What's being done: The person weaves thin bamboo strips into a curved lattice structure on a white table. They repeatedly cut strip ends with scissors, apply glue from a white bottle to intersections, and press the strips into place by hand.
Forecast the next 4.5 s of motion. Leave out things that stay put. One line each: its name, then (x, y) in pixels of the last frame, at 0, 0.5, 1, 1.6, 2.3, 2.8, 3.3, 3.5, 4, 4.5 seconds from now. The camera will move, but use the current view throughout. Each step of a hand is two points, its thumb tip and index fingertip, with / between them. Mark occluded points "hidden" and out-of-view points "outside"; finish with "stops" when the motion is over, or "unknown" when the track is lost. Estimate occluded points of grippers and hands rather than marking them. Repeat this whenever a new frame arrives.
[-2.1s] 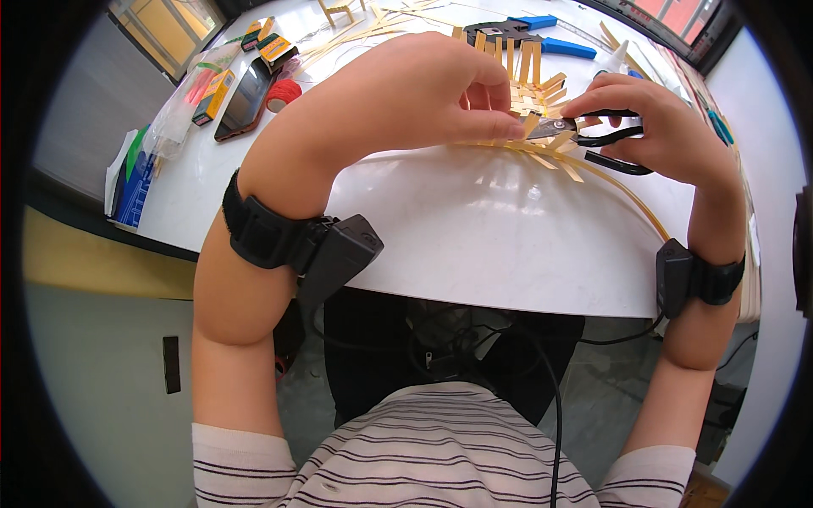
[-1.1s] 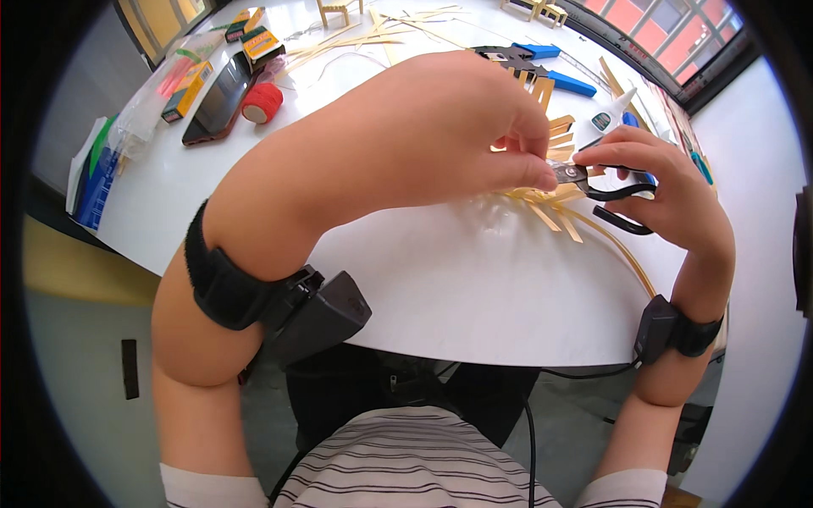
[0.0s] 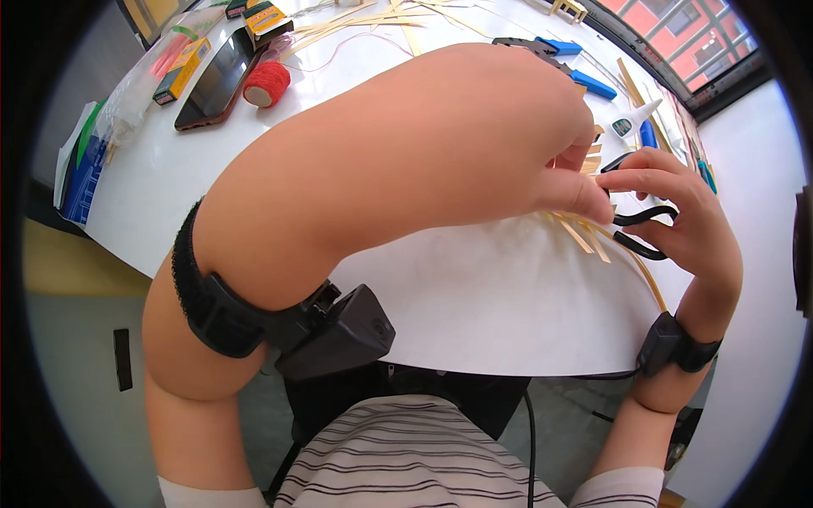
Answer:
black-handled scissors: (619, 208) (596, 199) (595, 188) stops
woven bamboo lattice: (584, 171) (568, 162) (565, 155) stops
left hand: (566, 205)/(534, 171) (535, 197)/(535, 174) (527, 175)/(537, 162) stops
right hand: (632, 229)/(606, 184) (618, 218)/(596, 177) (624, 213)/(601, 172) (622, 207)/(598, 170) (621, 211)/(600, 174) (620, 210)/(599, 173) (621, 211)/(598, 173) stops

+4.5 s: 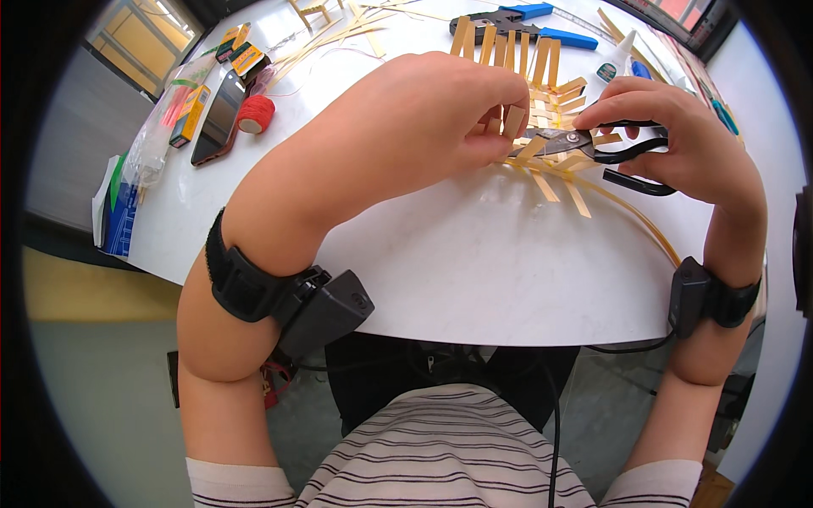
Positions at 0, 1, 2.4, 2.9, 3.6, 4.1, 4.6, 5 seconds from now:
black-handled scissors: (589, 141) (588, 141) (588, 130) (584, 133) (558, 142) stops
woven bamboo lattice: (533, 109) (536, 111) (535, 107) (530, 109) (486, 114) (499, 107) stops
left hand: (495, 138)/(501, 121) (499, 142)/(503, 125) (506, 153)/(491, 126) (477, 148)/(487, 136) (422, 160)/(433, 145) (457, 146)/(453, 123) (466, 158)/(459, 131) (474, 147)/(459, 126)
right hand: (627, 167)/(587, 127) (626, 159)/(584, 126) (633, 154)/(589, 114) (627, 156)/(586, 116) (598, 163)/(555, 120) stops

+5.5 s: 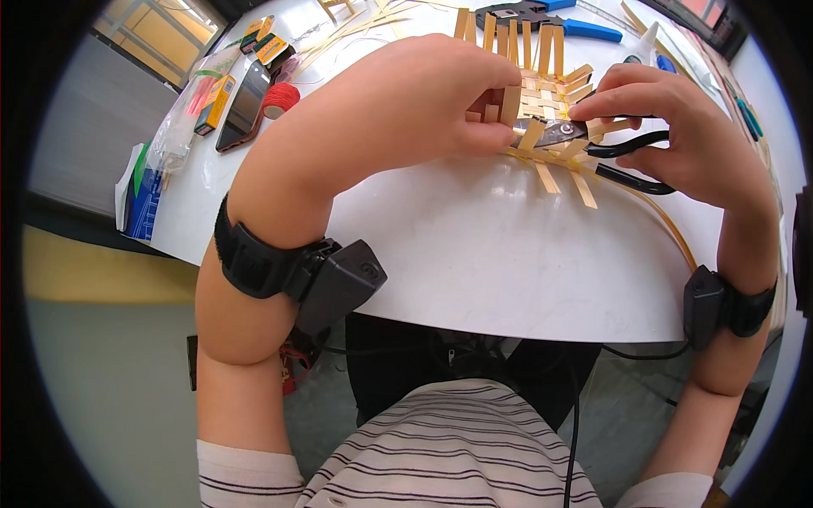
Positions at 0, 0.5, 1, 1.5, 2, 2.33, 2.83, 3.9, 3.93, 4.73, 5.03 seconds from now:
black-handled scissors: (584, 132) (584, 133) (586, 135) (587, 135) (596, 127) (603, 129) (606, 134) (617, 111) (616, 111) (607, 115) (608, 113)
woven bamboo lattice: (526, 100) (524, 100) (526, 100) (529, 98) (529, 91) (533, 88) (523, 94) (519, 91) (518, 92) (513, 95) (516, 82)
left hand: (499, 134)/(482, 116) (500, 135)/(481, 118) (499, 137)/(480, 117) (501, 136)/(487, 113) (513, 130)/(492, 106) (500, 110)/(496, 92) (469, 139)/(476, 126) (475, 124)/(471, 107) (471, 127)/(468, 112) (458, 145)/(465, 121) (494, 106)/(483, 88)
right hand: (626, 154)/(584, 116) (626, 154)/(582, 117) (628, 151)/(581, 118) (629, 151)/(588, 118) (633, 147)/(593, 110) (632, 145)/(593, 108) (628, 150)/(585, 109) (649, 143)/(606, 94) (650, 144)/(608, 94) (631, 143)/(587, 99) (637, 143)/(596, 102)

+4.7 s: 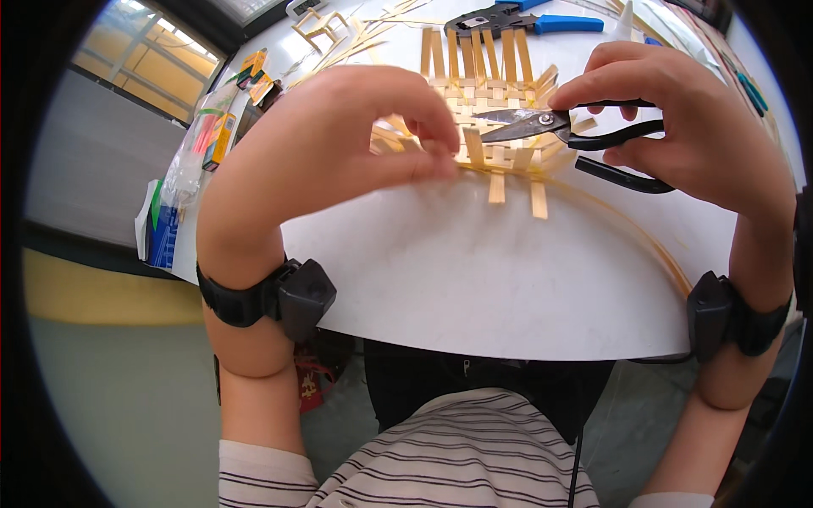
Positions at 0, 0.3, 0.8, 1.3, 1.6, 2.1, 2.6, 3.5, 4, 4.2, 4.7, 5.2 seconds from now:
black-handled scissors: (567, 124) (574, 120) (576, 121) (577, 116) (579, 112) (579, 87) (578, 87) (709, 78) (715, 90) stops
woven bamboo lattice: (480, 112) (479, 98) (480, 98) (475, 98) (475, 96) (463, 104) (463, 109) (490, 105) (477, 102) (479, 100) (463, 110) (463, 110)
white glue bottle: (624, 37) (624, 37) (624, 37) (624, 37) (624, 37) (624, 37) (624, 37) (624, 37) (624, 37) (628, 41) outside (462, 108)
white conical glue cap: (628, 11) (628, 11) (628, 11) (628, 11) (628, 11) (628, 11) (628, 11) (628, 11) (628, 11) (633, 16) outside (430, 26)
left hand: (430, 172)/(433, 146) (461, 127)/(454, 108) (481, 101)/(467, 89) (478, 124)/(467, 96) (474, 115)/(466, 99) (438, 115)/(433, 103) (436, 132)/(431, 120) (447, 124)/(436, 107) (450, 124)/(436, 104) (455, 118)/(442, 94) (448, 31)/outside (479, 73)/(500, 25)
right hand: (622, 144)/(564, 103) (630, 143)/(577, 104) (623, 149)/(572, 106) (625, 140)/(576, 99) (628, 135)/(576, 95) (633, 118)/(577, 72) (626, 120)/(576, 77) (707, 86)/(706, 67) (667, 10)/(658, 14) (611, 39)/(623, 30) (581, 67)/(566, 60) (523, 127)/(514, 116)

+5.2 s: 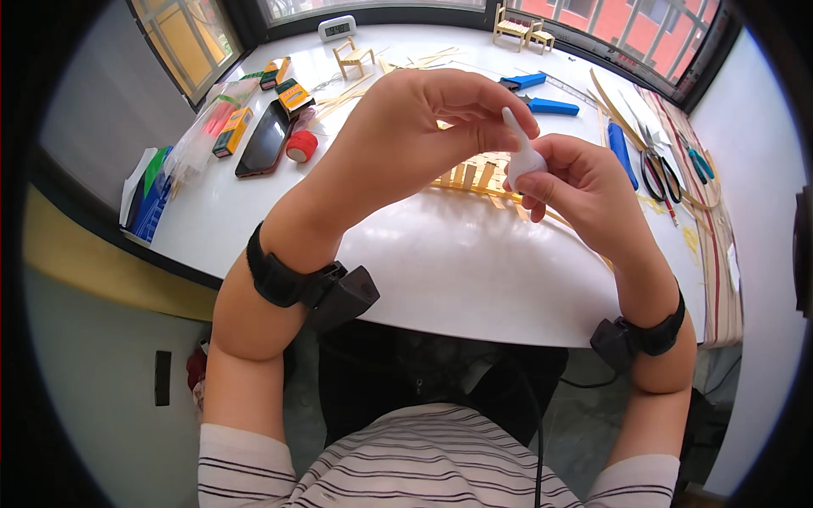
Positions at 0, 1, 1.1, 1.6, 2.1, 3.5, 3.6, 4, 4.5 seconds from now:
woven bamboo lattice: (480, 165) (480, 165) (480, 165) (478, 151) (469, 148) (471, 156) stops
white glue bottle: (525, 165) (557, 127) (553, 133) (538, 158) (527, 209) (497, 202) (494, 202) stops
white conical glue cap: (512, 123) hidden hidden (370, 131) stops
left hand: (508, 144)/(526, 120) (451, 117)/(439, 108) (472, 157)/(455, 150) (459, 241)/(464, 178) (465, 242)/(464, 179) (495, 247)/(488, 179) unknown
right hand: (517, 178)/(509, 171) (562, 123)/(542, 122) (560, 127)/(542, 126) (561, 163)/(555, 153) (548, 228)/(551, 207) (519, 215)/(520, 200) stops

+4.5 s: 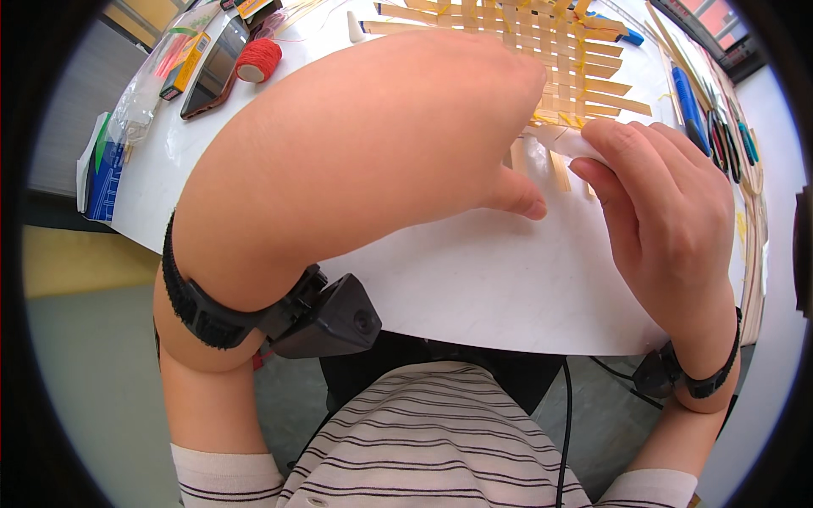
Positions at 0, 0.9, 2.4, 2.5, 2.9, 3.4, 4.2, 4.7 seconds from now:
white glue bottle: (575, 146) (572, 148) (564, 141) (565, 142) (569, 148) (703, 100) (654, 63) (625, 69)
left hand: (495, 193)/(502, 103) (497, 192)/(502, 100) (502, 190)/(507, 102) (501, 191)/(507, 101) (502, 192)/(508, 98) (516, 187)/(502, 87) (514, 87)/(500, 69) (516, 97)/(502, 69)
right hand: (587, 168)/(596, 140) (590, 171)/(597, 144) (585, 169)/(591, 140) (586, 170)/(592, 140) (588, 170)/(594, 142) (711, 105)/(688, 78) (653, 67)/(643, 59) (624, 82)/(626, 73)

